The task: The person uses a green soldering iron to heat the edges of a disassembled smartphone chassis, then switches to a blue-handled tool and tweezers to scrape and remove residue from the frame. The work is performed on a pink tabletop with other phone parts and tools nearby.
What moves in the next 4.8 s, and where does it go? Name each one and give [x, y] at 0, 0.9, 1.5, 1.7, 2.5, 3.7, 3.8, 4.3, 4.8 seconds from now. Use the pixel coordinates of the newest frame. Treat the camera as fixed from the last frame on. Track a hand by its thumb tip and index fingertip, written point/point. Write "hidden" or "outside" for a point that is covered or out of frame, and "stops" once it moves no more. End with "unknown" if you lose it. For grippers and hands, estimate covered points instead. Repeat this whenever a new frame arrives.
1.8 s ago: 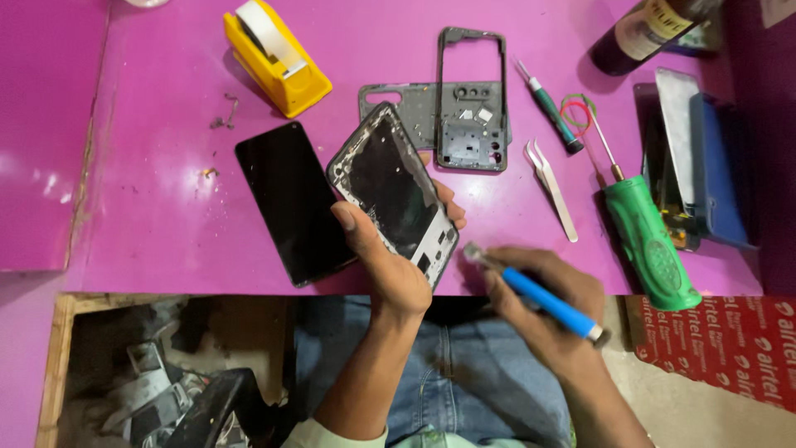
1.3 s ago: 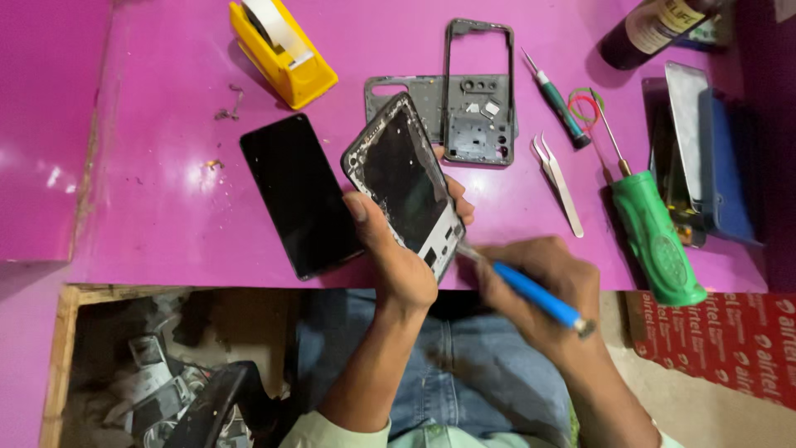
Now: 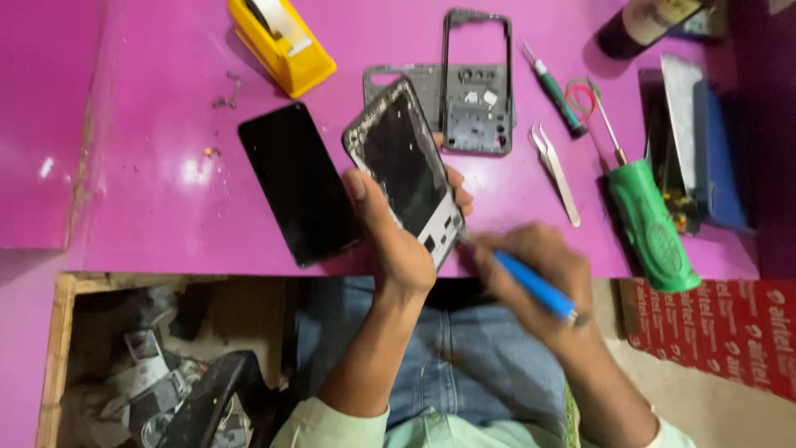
blue-handled scraper tool: [525, 279] [555, 248] [542, 228] [526, 286] [532, 253] [509, 268] [500, 346] [502, 287] [514, 259]
left hand: [341, 181]/[433, 148] [337, 182]/[428, 147] [334, 184]/[421, 147] [334, 186]/[419, 149] [342, 182]/[438, 162] [335, 192]/[419, 155] [333, 190]/[418, 148] stops
right hand: [468, 278]/[470, 266] [502, 256]/[506, 238] [494, 238]/[507, 225] [471, 276]/[490, 259] [478, 263]/[494, 253] [478, 277]/[485, 264] [473, 292]/[474, 278] [467, 272]/[474, 259] [469, 257]/[479, 246]

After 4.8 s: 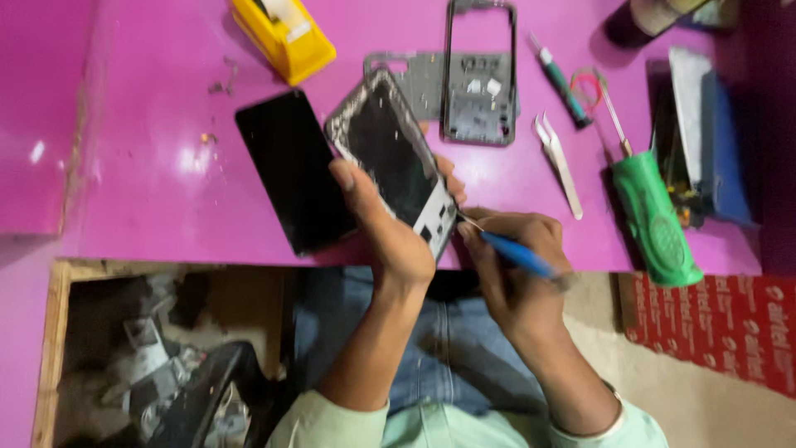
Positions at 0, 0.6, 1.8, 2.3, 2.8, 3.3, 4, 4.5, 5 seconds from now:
smartphone chassis with glue residue: [391, 159] [352, 189] [372, 180] [351, 204] [701, 220] [362, 208] [368, 194] stops
blue-handled scraper tool: [514, 251] [636, 337] [525, 195] stops
curved metal tweezers: [558, 165] [558, 165] [539, 150] [530, 196] [520, 242] [511, 288] [502, 247] [505, 248] [505, 258]
left hand: [326, 174]/[417, 134] [242, 224]/[396, 152] [306, 228]/[394, 141] [258, 244]/[368, 150] [234, 310]/[371, 177] [303, 262]/[371, 161] [305, 230]/[377, 150] stops
right hand: [469, 249]/[479, 238] [569, 314]/[592, 315] [552, 167]/[568, 161] [595, 108]/[604, 108] [738, 205]/[719, 181] [492, 281]/[509, 259] [468, 244]/[476, 222] [474, 238]/[478, 222] [473, 243]/[478, 230]

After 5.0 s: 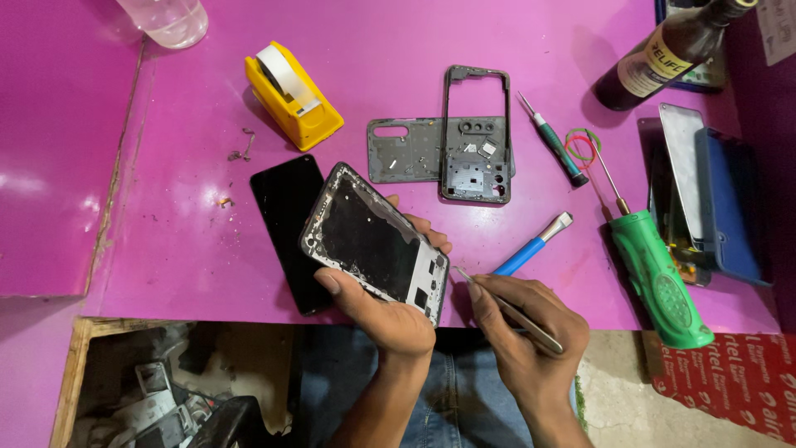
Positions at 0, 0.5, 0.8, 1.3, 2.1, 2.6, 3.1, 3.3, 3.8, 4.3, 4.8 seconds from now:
smartphone chassis with glue residue: [373, 243] [373, 235] [374, 237] [377, 230] [376, 230] [377, 225] [374, 225] [373, 225] [371, 232] stops
curved metal tweezers: [510, 311] [507, 314] [509, 313] [501, 312] [504, 315] [506, 307] [486, 329] [484, 330] [475, 330] stops
left hand: [312, 279]/[385, 203] [306, 258]/[392, 205] [309, 264]/[391, 203] [313, 252]/[397, 196] [313, 255]/[395, 196] [314, 252]/[399, 192] [309, 250]/[394, 194] [309, 247]/[396, 191] [305, 258]/[391, 199] [309, 266]/[391, 200] [311, 263]/[399, 206]
right hand: [479, 292]/[484, 279] [474, 292]/[482, 281] [478, 290]/[486, 280] [473, 287]/[480, 277] [476, 292]/[482, 279] [476, 285]/[484, 272] [459, 314]/[462, 295] [455, 299]/[461, 285] [448, 293]/[456, 281] [453, 293]/[463, 281] [451, 297]/[463, 272]

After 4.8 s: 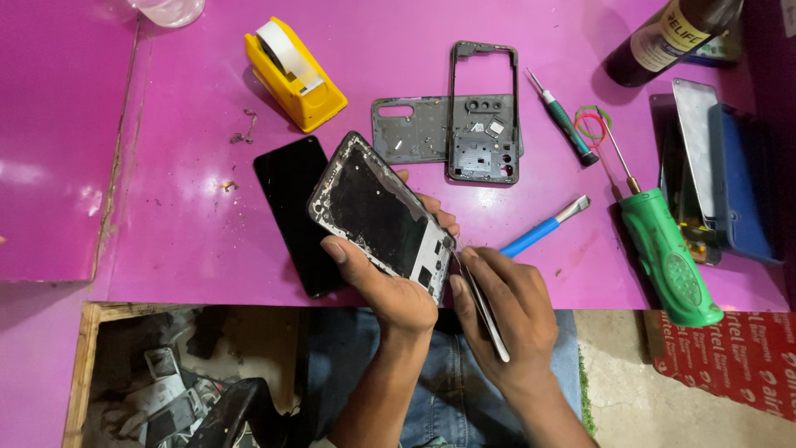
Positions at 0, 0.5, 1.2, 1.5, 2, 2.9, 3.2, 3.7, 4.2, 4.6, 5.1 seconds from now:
smartphone chassis with glue residue: [381, 215] [379, 216] [372, 220] [373, 219] [371, 218] [369, 209] [370, 210] [367, 206] [367, 211] [361, 209] [361, 205]
curved metal tweezers: [481, 306] [488, 310] [492, 306] [499, 307] [479, 318] [462, 312] [470, 308] [461, 312] [467, 312] [459, 310] [458, 307]
left hand: [316, 247]/[404, 189] [313, 245]/[398, 186] [310, 258]/[386, 183] [310, 257]/[386, 183] [308, 257]/[386, 184] [302, 235]/[392, 175] [305, 232]/[389, 176] [299, 233]/[389, 169] [297, 234]/[385, 170] [291, 233]/[381, 172] [286, 219]/[382, 167]
right hand: [457, 280]/[469, 255] [464, 288]/[479, 278] [465, 290]/[483, 282] [472, 282]/[489, 279] [451, 299]/[466, 288] [445, 287]/[454, 270] [450, 284]/[461, 273] [442, 289]/[449, 272] [446, 286]/[454, 272] [444, 288]/[450, 272] [441, 285]/[448, 268]

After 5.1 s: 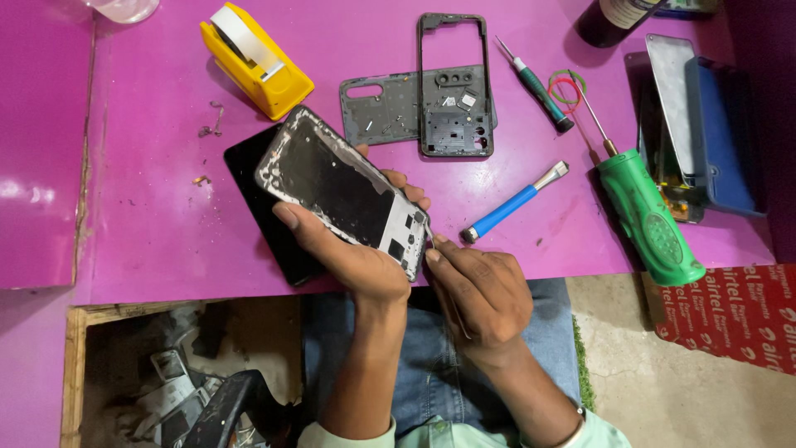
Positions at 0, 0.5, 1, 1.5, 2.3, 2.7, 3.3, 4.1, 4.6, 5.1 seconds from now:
smartphone chassis with glue residue: [341, 192] [346, 182] [345, 182] [349, 184] [356, 182] [356, 179] [358, 183] stops
curved metal tweezers: [446, 286] [447, 287] [450, 289] [459, 288] [462, 277] [453, 265] [458, 268] [475, 295] [472, 298] [491, 286]
left hand: [265, 211]/[360, 152] [268, 189]/[371, 149] [264, 190]/[372, 147] [270, 186]/[374, 150] [278, 182]/[380, 146] [284, 175]/[390, 146] [285, 173]/[386, 148] [287, 179]/[387, 152] [289, 181]/[386, 156] [291, 188]/[372, 151]
right hand: [429, 266]/[433, 248] [430, 262]/[431, 246] [431, 264]/[435, 249] [440, 271]/[442, 253] [440, 260]/[440, 241] [432, 245]/[433, 227] [434, 250]/[436, 230] [450, 273]/[453, 256] [451, 284]/[454, 267] [461, 267]/[468, 256]

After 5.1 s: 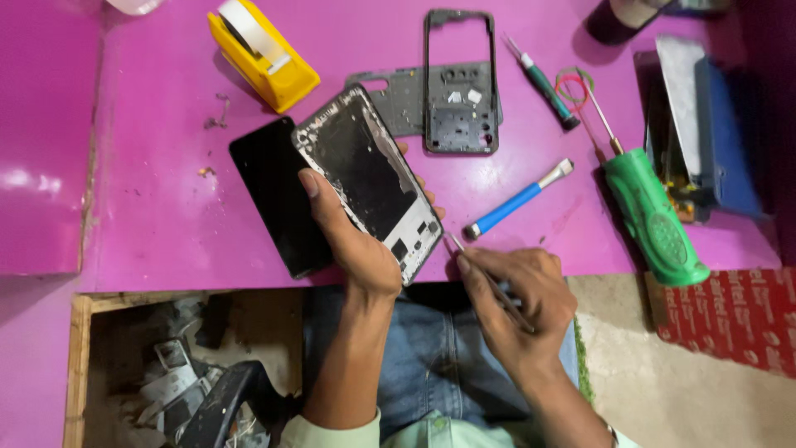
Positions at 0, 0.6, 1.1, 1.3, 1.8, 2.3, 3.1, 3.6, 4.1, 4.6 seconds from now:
smartphone chassis with glue residue: [367, 180] [365, 190] [365, 183] [366, 183] [373, 183] [341, 204] [449, 281] [435, 275] [438, 282] [440, 285]
curved metal tweezers: [493, 284] [490, 281] [490, 282] [494, 284] [494, 273] [524, 272] [509, 186] [522, 254] [476, 260] [487, 252]
left hand: [296, 181]/[377, 146] [295, 212]/[384, 156] [296, 203]/[382, 155] [294, 203]/[383, 153] [311, 196]/[387, 152] [280, 255]/[337, 159] [376, 206]/[463, 193] [366, 207]/[446, 173] [374, 214]/[445, 189] [379, 214]/[454, 188]
right hand: [464, 264]/[471, 253] [462, 257]/[469, 243] [463, 264]/[469, 251] [462, 260]/[468, 248] [467, 254]/[476, 240] [513, 251]/[490, 234] [452, 197]/[469, 176] [513, 248]/[511, 222] [460, 261]/[465, 227] [467, 256]/[469, 232]

